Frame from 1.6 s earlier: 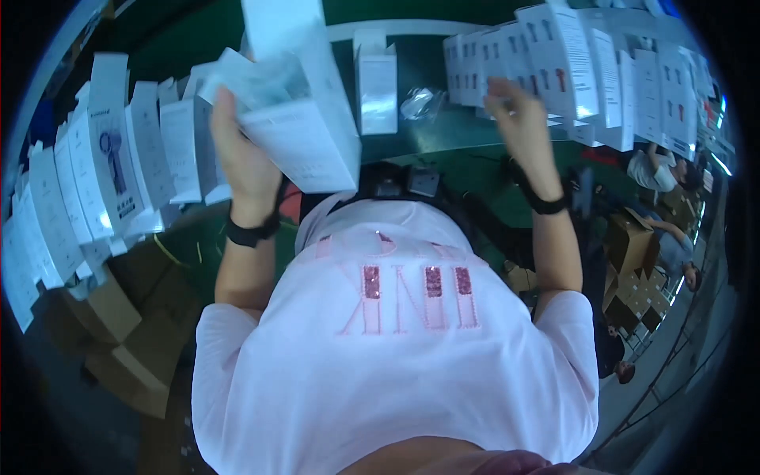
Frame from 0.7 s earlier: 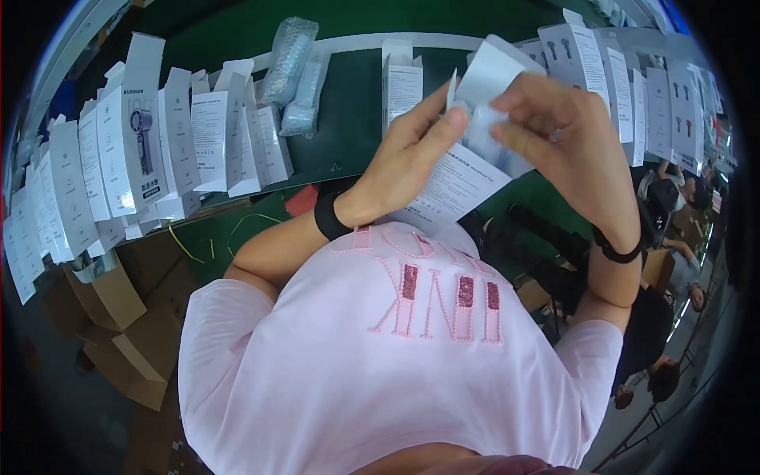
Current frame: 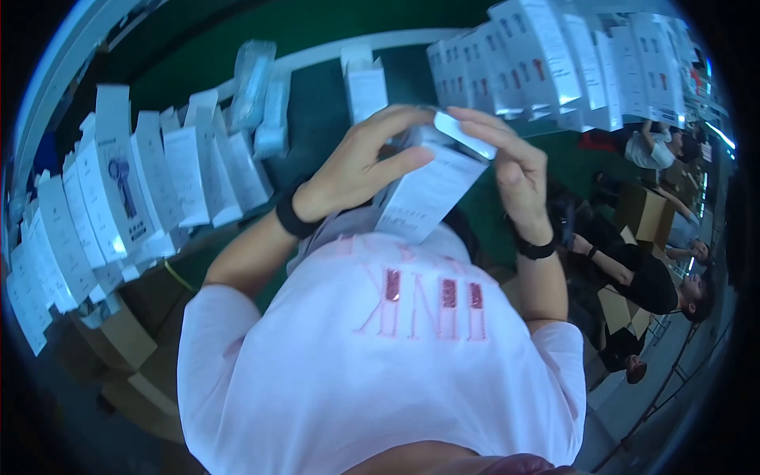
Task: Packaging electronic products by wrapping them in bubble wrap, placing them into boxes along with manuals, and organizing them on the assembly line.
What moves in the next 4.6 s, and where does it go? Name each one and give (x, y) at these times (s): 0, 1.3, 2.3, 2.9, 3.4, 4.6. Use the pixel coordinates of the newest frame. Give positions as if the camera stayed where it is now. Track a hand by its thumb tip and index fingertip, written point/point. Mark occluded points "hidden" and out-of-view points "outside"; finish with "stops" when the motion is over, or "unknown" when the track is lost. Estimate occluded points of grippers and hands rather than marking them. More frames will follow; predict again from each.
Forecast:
white product box: (433, 180) (571, 46) (562, 68) (553, 85) (605, 225) (637, 123)
tall stack of white product boxes: (484, 69) (484, 69) (511, 68) (511, 118) (590, 248) (629, 136)
left hand: (430, 161)/(433, 123) (441, 24)/(425, 24) (514, 3)/(514, 26) (495, 21)/(494, 49) (597, 191)/(581, 185) (629, 106)/(621, 107)
right hand: (498, 159)/(471, 112) (574, 54)/(598, 32) (561, 120)/(519, 106) (558, 152)/(512, 126) (585, 251)/(582, 233) (637, 141)/(618, 131)

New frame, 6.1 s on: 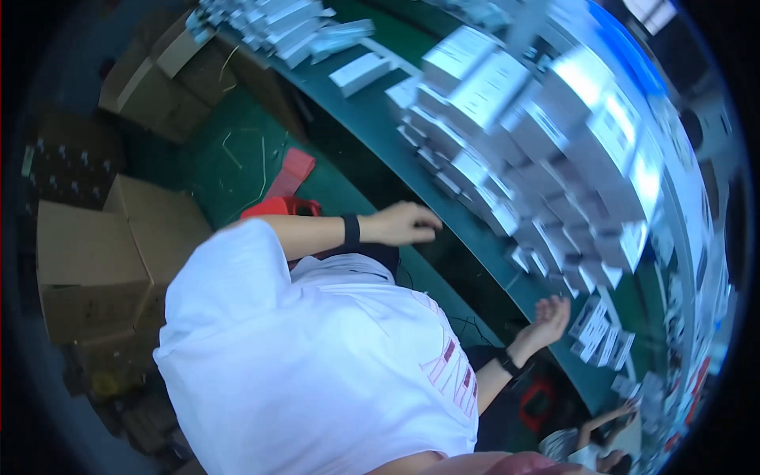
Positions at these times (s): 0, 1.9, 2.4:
left hand: (431, 237)/(438, 226) (400, 321)/(397, 322) (370, 364)/(356, 355)

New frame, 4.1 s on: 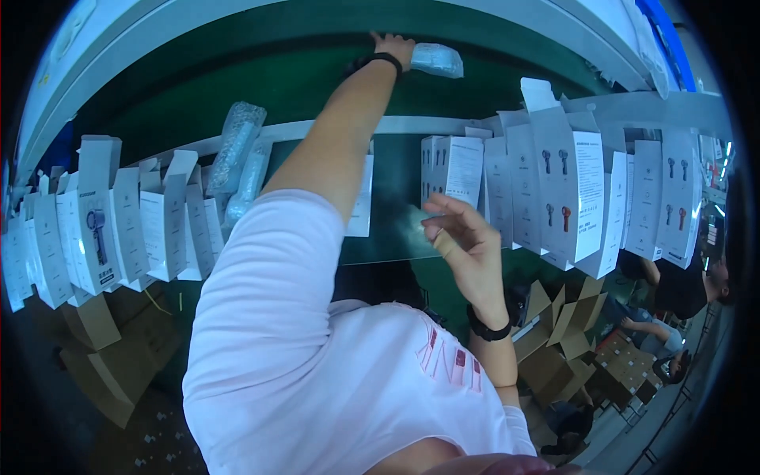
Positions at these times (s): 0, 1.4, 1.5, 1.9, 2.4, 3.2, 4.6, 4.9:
white product box: (360, 196) (360, 196) (360, 196) (360, 196) (363, 182) (363, 266) (252, 293) (366, 318)
bubble-wrapped handheld fan: (432, 59) (455, 315) (439, 306) (425, 305) (439, 271) (502, 274) (229, 280) (376, 270)
small clear accessory bag: hidden hidden hidden hidden hidden hidden (332, 228) (456, 210)
left hand: (409, 59)/(408, 48) (451, 346)/(442, 315) (433, 344)/(420, 304) (423, 345)/(433, 276) (338, 134)/(340, 142) (344, 206)/(383, 223) (187, 281)/(207, 252) (285, 254)/(346, 250)
right hand: (431, 234)/(433, 199) (480, 355)/(482, 378) (460, 350)/(456, 373) (426, 324)/(389, 213) (470, 221)/(465, 213) (517, 281)/(518, 249) (334, 223)/(338, 202) (448, 223)/(466, 99)

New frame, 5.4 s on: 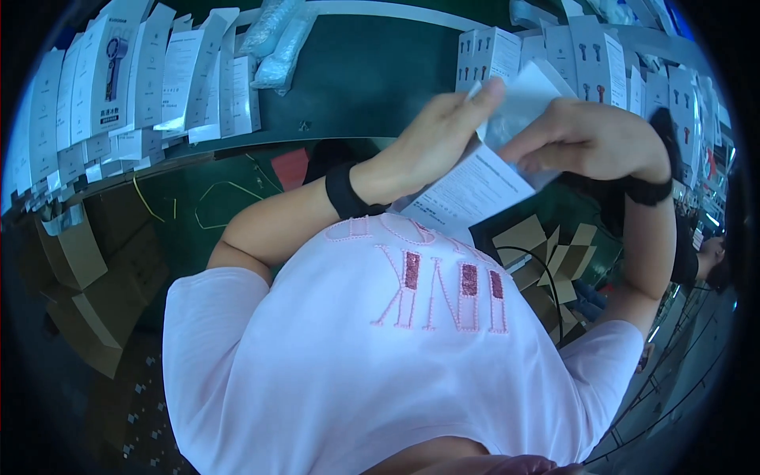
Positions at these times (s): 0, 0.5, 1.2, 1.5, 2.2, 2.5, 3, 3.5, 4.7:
white product box: (475, 178) (476, 173) (481, 154) (469, 156) (511, 71) (507, 70) (507, 187) (609, 219) hidden
short stack of white product boxes: (488, 59) (488, 59) (488, 59) (488, 59) (488, 59) (480, 52) (580, 156) (617, 220) hidden
left hand: (484, 82)/(503, 124) (488, 180)/(506, 137) (499, 159)/(492, 83) (494, 147)/(501, 93) (501, 9)/(491, 27) (490, 17)/(494, 31) (488, 123)/(495, 141) (620, 188)/(610, 188) (537, 189)/(525, 188)
right hand: (521, 163)/(493, 158) (537, 151)/(513, 107) (534, 130)/(521, 104) (502, 156)/(495, 118) (523, 126)/(496, 126) (520, 107)/(487, 100) (540, 235)/(520, 203) (610, 251)/(604, 233) (630, 165)/(622, 159)

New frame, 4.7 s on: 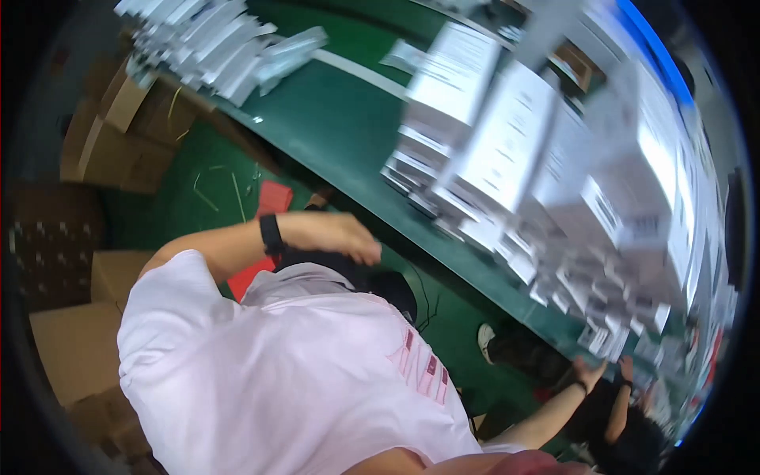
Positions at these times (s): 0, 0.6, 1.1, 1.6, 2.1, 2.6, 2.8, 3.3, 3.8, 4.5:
bubble-wrapped handheld fan: (406, 57) (423, 69) (319, 24) (298, 36) (384, 150) (410, 185) (368, 146) (336, 149) (430, 85) (288, 75)
white product box: (501, 142) (501, 142) (501, 142) (501, 142) (501, 142) (483, 126) (447, 91) (326, 107) (305, 142) (310, 125)
left hand: (376, 251)/(376, 257) (416, 72)/(426, 57) (297, 69)/(324, 42) (262, 73)/(295, 59) (404, 36)/(429, 64) (462, 56)/(480, 67) (427, 11)/(456, 36) (330, 92)/(343, 108) (308, 80)/(326, 100) (280, 62)/(300, 70)
right hand: (602, 353)/(595, 348) (327, 226)/(356, 220) (300, 21)/outside (272, 27)/outside (357, 85)/(406, 99) (427, 137)/(479, 135) (377, 122)/(426, 102) (349, 115)/(360, 120) outside/(449, 2) (277, 66)/(291, 64)

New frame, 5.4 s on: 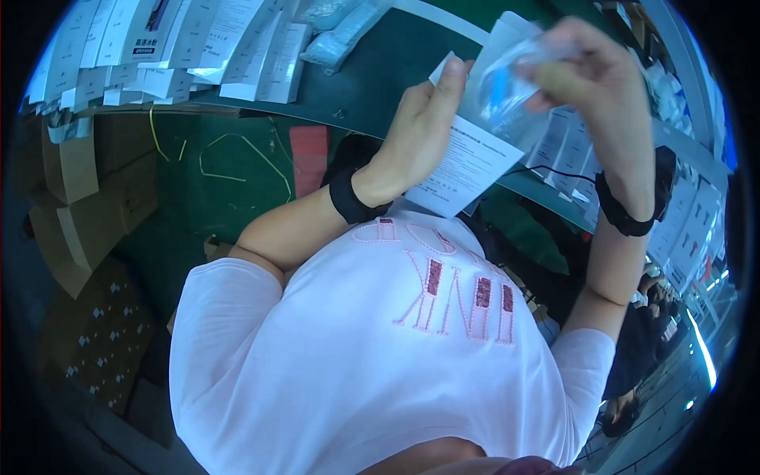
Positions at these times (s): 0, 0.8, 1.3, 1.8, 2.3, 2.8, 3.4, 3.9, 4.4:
white product box: (465, 160) (499, 205) (495, 208) (500, 209) (495, 203) (499, 183) (511, 79) stops
left hand: (455, 63)/(479, 89) (529, 157)/(528, 127) (497, 187)/(518, 140) (502, 187)/(518, 128) (505, 193)/(522, 143) (502, 155)/(524, 121) (580, 179)/(605, 179) (586, 171)/(604, 172) (594, 187)/(604, 160)
right hand: (537, 72)/(537, 63) (521, 246)/(507, 211) (555, 182)/(565, 121) (535, 203)/(531, 170) (531, 199)/(526, 167) (528, 195)/(553, 145) (616, 168)/(638, 122) (602, 155)/(645, 131) (596, 162)/(613, 133)

